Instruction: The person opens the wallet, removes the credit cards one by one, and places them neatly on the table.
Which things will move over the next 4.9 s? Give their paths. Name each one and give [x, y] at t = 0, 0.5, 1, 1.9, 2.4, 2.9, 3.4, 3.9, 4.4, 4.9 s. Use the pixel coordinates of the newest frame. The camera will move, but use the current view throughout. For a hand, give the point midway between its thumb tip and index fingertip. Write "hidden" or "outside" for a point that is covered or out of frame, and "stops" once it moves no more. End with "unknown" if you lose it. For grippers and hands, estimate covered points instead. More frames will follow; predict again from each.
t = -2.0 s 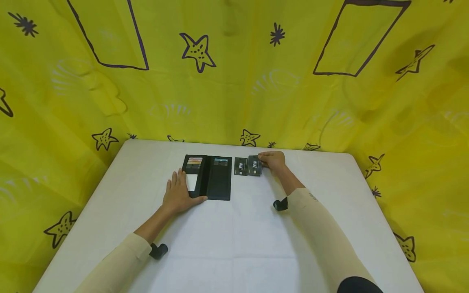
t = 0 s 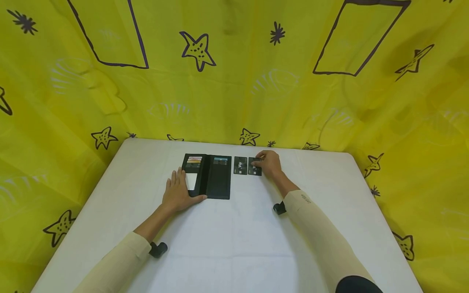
right hand: [258, 161] [257, 161] [256, 161] [256, 161] [255, 155] [244, 155] [233, 161] stops

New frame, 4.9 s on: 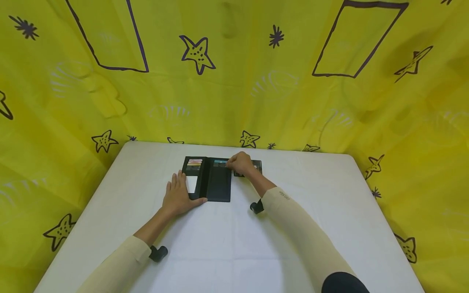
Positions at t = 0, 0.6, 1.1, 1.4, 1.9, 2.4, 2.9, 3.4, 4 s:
right hand: [231, 165] [231, 166] [231, 164] [232, 161] [230, 161] [229, 160] [229, 157] stops

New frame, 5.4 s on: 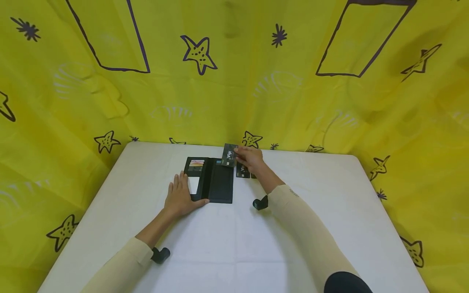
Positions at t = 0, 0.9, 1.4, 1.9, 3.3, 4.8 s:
black VIP card: [229, 155] [238, 157] [244, 158] [251, 159] [270, 165] [274, 170]
right hand: [239, 148] [249, 150] [255, 150] [261, 151] [279, 157] [280, 163]

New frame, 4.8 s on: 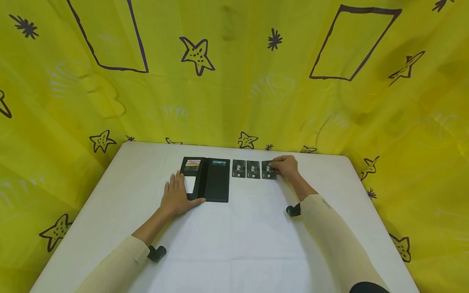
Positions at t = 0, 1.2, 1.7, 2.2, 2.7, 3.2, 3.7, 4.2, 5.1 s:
right hand: [275, 163] [274, 165] [274, 165] [273, 165] [272, 165] [271, 159] [265, 158] [256, 159] [241, 160]

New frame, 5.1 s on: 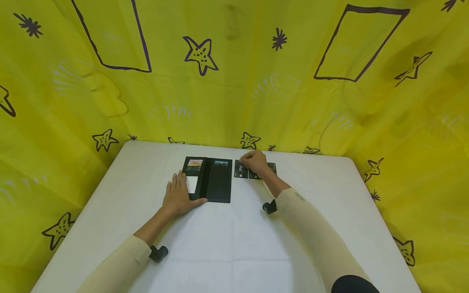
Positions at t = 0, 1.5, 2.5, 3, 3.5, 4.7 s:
right hand: [244, 161] [233, 165] [232, 165] [232, 165] [233, 164] [230, 161]

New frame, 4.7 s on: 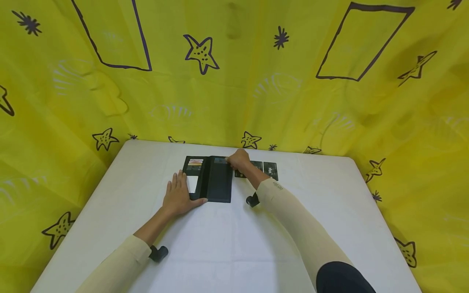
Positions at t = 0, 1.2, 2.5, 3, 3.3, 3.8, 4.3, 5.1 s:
black VIP card: [221, 161] [222, 159] [224, 158] [227, 153] [229, 153] [235, 155] [243, 157] [255, 157]
right hand: [231, 161] [230, 156] [232, 155] [237, 148] [239, 147] [244, 148] [252, 150] [264, 151]

